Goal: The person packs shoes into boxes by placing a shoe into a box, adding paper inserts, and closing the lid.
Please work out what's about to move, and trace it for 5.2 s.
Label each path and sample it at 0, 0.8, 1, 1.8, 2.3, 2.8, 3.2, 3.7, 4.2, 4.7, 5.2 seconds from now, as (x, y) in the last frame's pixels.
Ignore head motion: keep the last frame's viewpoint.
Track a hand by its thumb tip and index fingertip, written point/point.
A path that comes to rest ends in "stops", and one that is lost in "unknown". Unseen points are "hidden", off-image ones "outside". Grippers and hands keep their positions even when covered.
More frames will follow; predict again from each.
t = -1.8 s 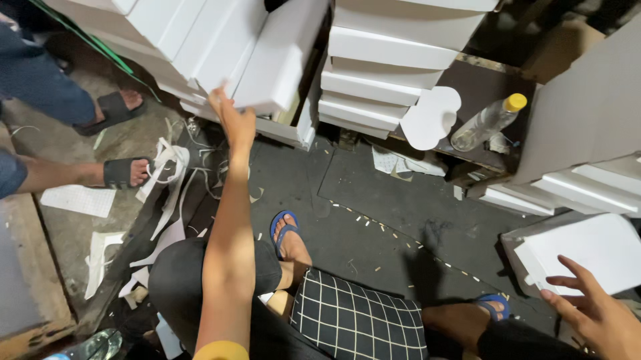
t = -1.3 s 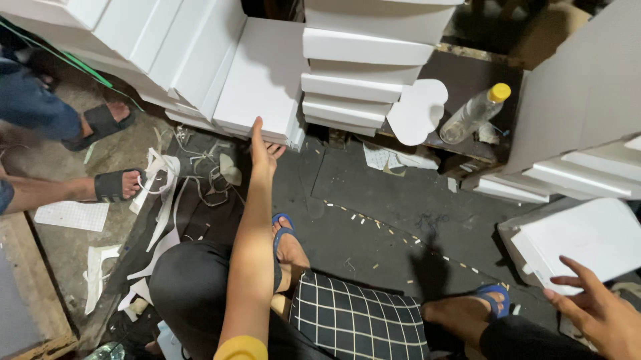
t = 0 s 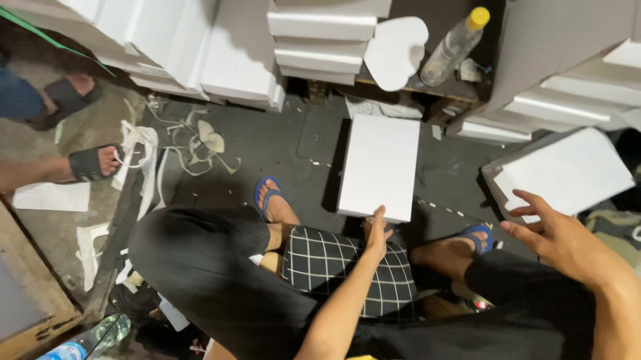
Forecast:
white cardboard shoe box: (380, 167) (371, 160) (364, 161) (353, 157) stops
pink and beige shoe: hidden hidden (355, 164) (363, 158) (361, 160) (381, 158) (438, 181) (423, 182) (420, 183) (416, 190) (412, 192)
pink and beige shoe: hidden hidden (381, 167) (381, 167) (389, 161) (408, 162) (469, 185) (454, 196) (452, 199) (453, 191) (448, 194)
left hand: (384, 211)/(382, 210) (337, 211)/(353, 209) (326, 214)/(334, 220) (365, 191)/(343, 166) (357, 194)/(343, 175) (379, 191)/(364, 170) (419, 207)/(413, 188) (410, 210)/(400, 190) (399, 235)/(397, 224) (402, 240)/(401, 229) (401, 262)/(398, 250)
right hand: (509, 233)/(512, 198) (511, 237)/(515, 201) (511, 237)/(515, 200) (462, 235)/(465, 207) (367, 193)/(401, 178) (410, 190)/(422, 177) (464, 215)/(478, 203) (435, 212)/(450, 209) (442, 220)/(449, 212) (447, 190)/(452, 192) (412, 184)/(422, 176)

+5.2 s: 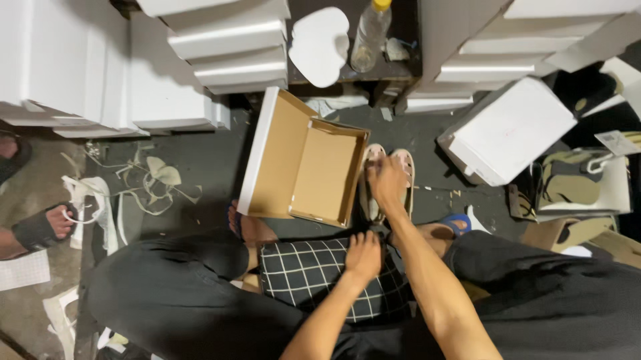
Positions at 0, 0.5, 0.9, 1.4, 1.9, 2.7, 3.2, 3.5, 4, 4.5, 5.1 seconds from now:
pink and beige shoe: (402, 180) (405, 194) stops
white paper insert: hidden (320, 43) (320, 43) (321, 46) (321, 41) (354, 98) (390, 186) (395, 192) (389, 208) (391, 213) (397, 225)
left hand: (380, 253)/(375, 241) (391, 254)/(383, 247) (386, 254)/(382, 247) (388, 255)/(384, 248) (388, 255)/(383, 248) (375, 211)/(366, 196) (359, 194)/(362, 187) (373, 194)/(378, 187) (375, 210)/(382, 188) (381, 211)/(388, 194) (388, 224)/(388, 221)
right hand: (373, 174)/(381, 164) (319, 87)/(317, 85) (320, 80)/(317, 81) (318, 85)/(320, 79) (316, 76)/(323, 78) (390, 112)/(386, 112) (365, 230)/(366, 218) (392, 205)/(412, 169) (391, 208)/(393, 174) (391, 210)/(392, 176) (384, 236)/(384, 185)

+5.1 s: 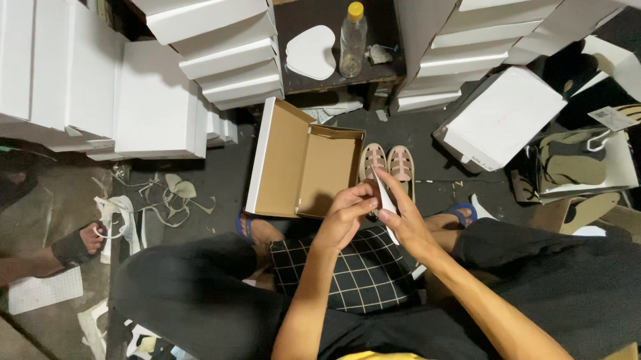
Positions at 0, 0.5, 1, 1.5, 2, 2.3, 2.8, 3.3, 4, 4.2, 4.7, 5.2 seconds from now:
white paper insert: (387, 203) (378, 192) (376, 194) (371, 193) (388, 202) (370, 211) (374, 211) (372, 200) (376, 192) (373, 186) (380, 177) (388, 173)
left hand: (382, 207)/(382, 205) (382, 207)/(386, 202) (375, 209)/(380, 203) (350, 190)/(359, 190) (375, 192)/(377, 189) (368, 192)/(370, 196) (386, 198)/(381, 209) (384, 205)/(375, 215) (353, 195)/(356, 183) (337, 182)/(337, 164) (369, 202)/(354, 160) (373, 200)/(360, 169)
right hand: (377, 215)/(375, 172) (383, 215)/(371, 176) (378, 216)/(371, 175) (384, 197)/(394, 167) (398, 187)/(411, 161) (372, 216)/(371, 199) (382, 223)/(382, 199) (380, 229)/(379, 202) (385, 210)/(396, 170) (396, 206)/(403, 171) (391, 213)/(417, 163) (401, 200)/(412, 174)

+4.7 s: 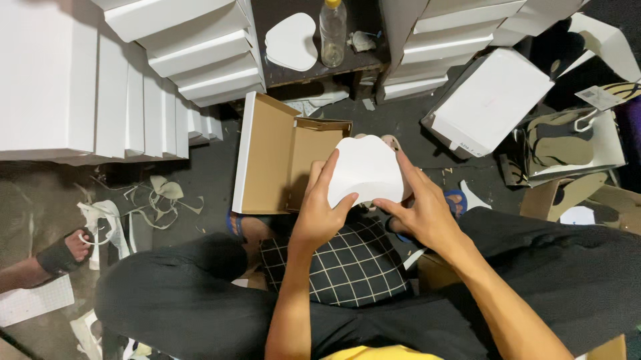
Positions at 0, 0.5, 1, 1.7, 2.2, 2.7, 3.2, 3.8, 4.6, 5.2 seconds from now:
pink and beige shoe: (393, 146) (393, 146) (393, 146) (413, 147) (417, 139) (418, 137) (412, 143) (404, 155) (386, 146) (386, 146)
white paper insert: (366, 172) (374, 167) (378, 173) (392, 186) (392, 176) (395, 170) (395, 170) hidden hidden hidden
left hand: (355, 199)/(338, 156) (360, 196)/(346, 164) (376, 206)/(366, 174) (387, 186)/(391, 169) (392, 170)/(394, 156) (400, 172)/(400, 158) (391, 169)/(395, 157) (385, 181)/(382, 158) (345, 238)/(333, 232) (345, 256)/(333, 237)
right hand: (378, 209)/(403, 157) (388, 195)/(399, 167) (376, 202)/(376, 174) (387, 198)/(401, 198) (387, 183)/(400, 175) (397, 172)/(404, 165) (400, 173)/(406, 176) (402, 177)/(404, 171) (321, 91)/(313, 80) (299, 64)/(298, 61)

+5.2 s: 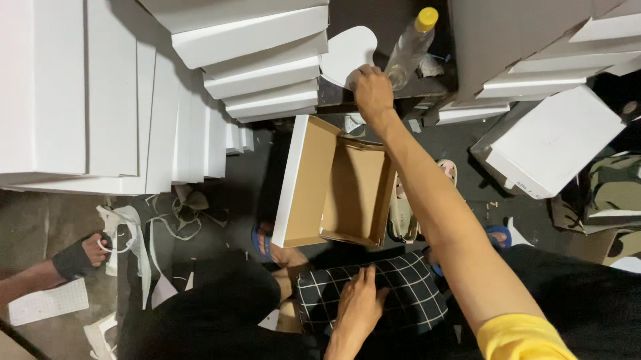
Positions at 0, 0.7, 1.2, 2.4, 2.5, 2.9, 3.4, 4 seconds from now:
white paper insert: (348, 56) (351, 53) (348, 54) (344, 60) (345, 67) (353, 67) (427, 107) (423, 217)
left hand: (386, 296)/(374, 272) (390, 296)/(380, 274) (390, 299)/(382, 281) (338, 80)/(337, 92) (339, 95)/(340, 90) (344, 81)/(349, 85) (360, 89)/(329, 88) (405, 226)/(388, 200)
right hand: (355, 83)/(353, 79) (354, 81)/(355, 79) (350, 74)/(351, 64) (354, 89)/(345, 62) (363, 88)/(352, 67) (373, 100)/(368, 73) (443, 126)/(448, 122) (433, 250)/(454, 194)

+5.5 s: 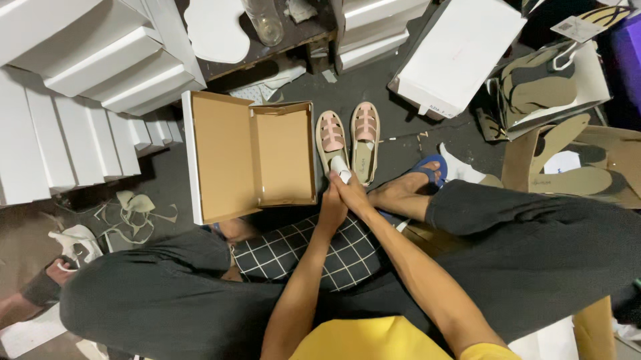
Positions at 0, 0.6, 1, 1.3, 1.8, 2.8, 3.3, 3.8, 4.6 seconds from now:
white paper insert: (340, 168) (334, 155) (333, 155) (334, 157) (330, 158) hidden hidden hidden hidden
left hand: (344, 197)/(332, 170) (335, 202)/(331, 176) (336, 209)/(334, 192) (336, 206)/(335, 198) (336, 206)/(331, 190) (326, 158)/(317, 150) (326, 170)/(315, 160) (316, 196)/(292, 185) (314, 197)/(314, 189)
right hand: (327, 174)/(341, 171) (323, 163)/(340, 163) (328, 162)/(344, 152) (329, 162)/(341, 154) (340, 153)/(342, 155) (337, 155)/(343, 159) (343, 156)/(344, 161) (375, 148)/(377, 138) (486, 312)/(517, 304)

